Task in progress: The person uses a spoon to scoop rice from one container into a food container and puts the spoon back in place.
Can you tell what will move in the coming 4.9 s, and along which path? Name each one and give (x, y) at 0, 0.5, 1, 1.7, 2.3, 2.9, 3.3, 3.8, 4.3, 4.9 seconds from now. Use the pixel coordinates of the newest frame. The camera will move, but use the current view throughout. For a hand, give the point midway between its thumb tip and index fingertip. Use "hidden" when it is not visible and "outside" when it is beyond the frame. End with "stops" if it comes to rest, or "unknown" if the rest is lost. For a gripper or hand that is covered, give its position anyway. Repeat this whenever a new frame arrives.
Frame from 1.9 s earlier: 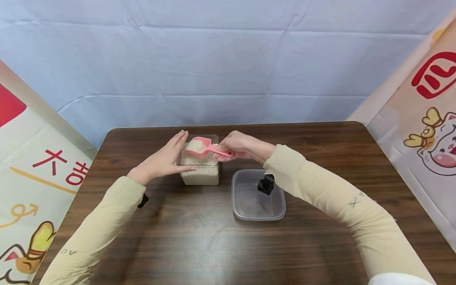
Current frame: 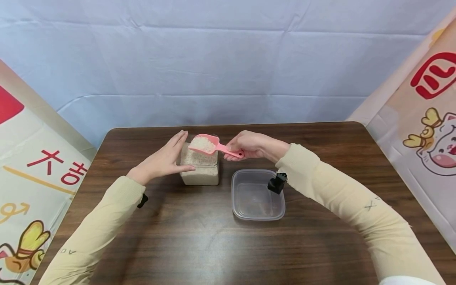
pink plastic scoop: (216, 146) (220, 146) (223, 147) (228, 149) (236, 151) (242, 153) (248, 156) (252, 158) (258, 161) (264, 165)
right hand: (231, 150) (235, 150) (238, 151) (244, 153) (252, 155) (259, 158) (264, 160) (270, 163) (275, 165) (280, 168)

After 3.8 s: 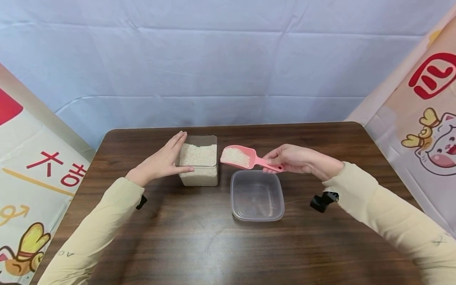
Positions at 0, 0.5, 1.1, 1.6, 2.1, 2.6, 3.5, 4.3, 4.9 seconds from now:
pink plastic scoop: (252, 159) (257, 162) (263, 165) (266, 171) (269, 176) (270, 180) (269, 186) stops
right hand: (269, 164) (274, 166) (279, 169) (283, 174) (286, 179) (286, 183) (284, 189) stops

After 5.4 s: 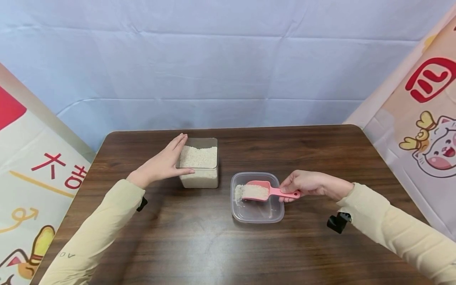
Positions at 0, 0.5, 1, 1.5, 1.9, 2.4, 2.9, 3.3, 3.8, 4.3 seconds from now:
pink plastic scoop: (269, 191) (269, 191) (269, 191) (269, 192) (271, 190) (274, 189) (272, 185) (270, 184) (268, 181) (267, 178)

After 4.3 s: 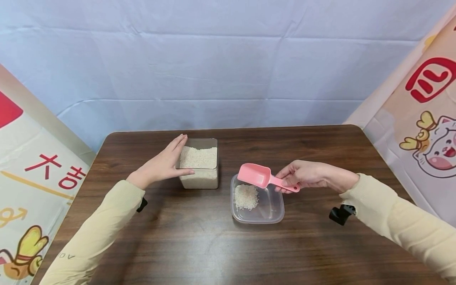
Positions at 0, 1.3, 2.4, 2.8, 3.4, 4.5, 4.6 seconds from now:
pink plastic scoop: (266, 178) (259, 172) (248, 165) (245, 163) (236, 159) (225, 157) (224, 157)
right hand: (283, 185) (276, 179) (264, 174) (260, 170) (252, 166) (238, 162) (236, 162)

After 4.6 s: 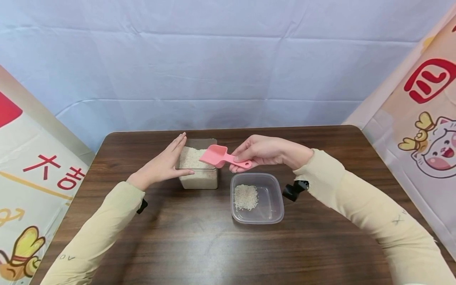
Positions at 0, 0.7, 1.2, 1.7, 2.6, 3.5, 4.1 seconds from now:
pink plastic scoop: (224, 158) (218, 159) (216, 158) (213, 157) (209, 158) (207, 161) (206, 162)
right hand: (236, 162) (230, 161) (228, 160) (222, 156) (214, 155) (211, 159) (209, 160)

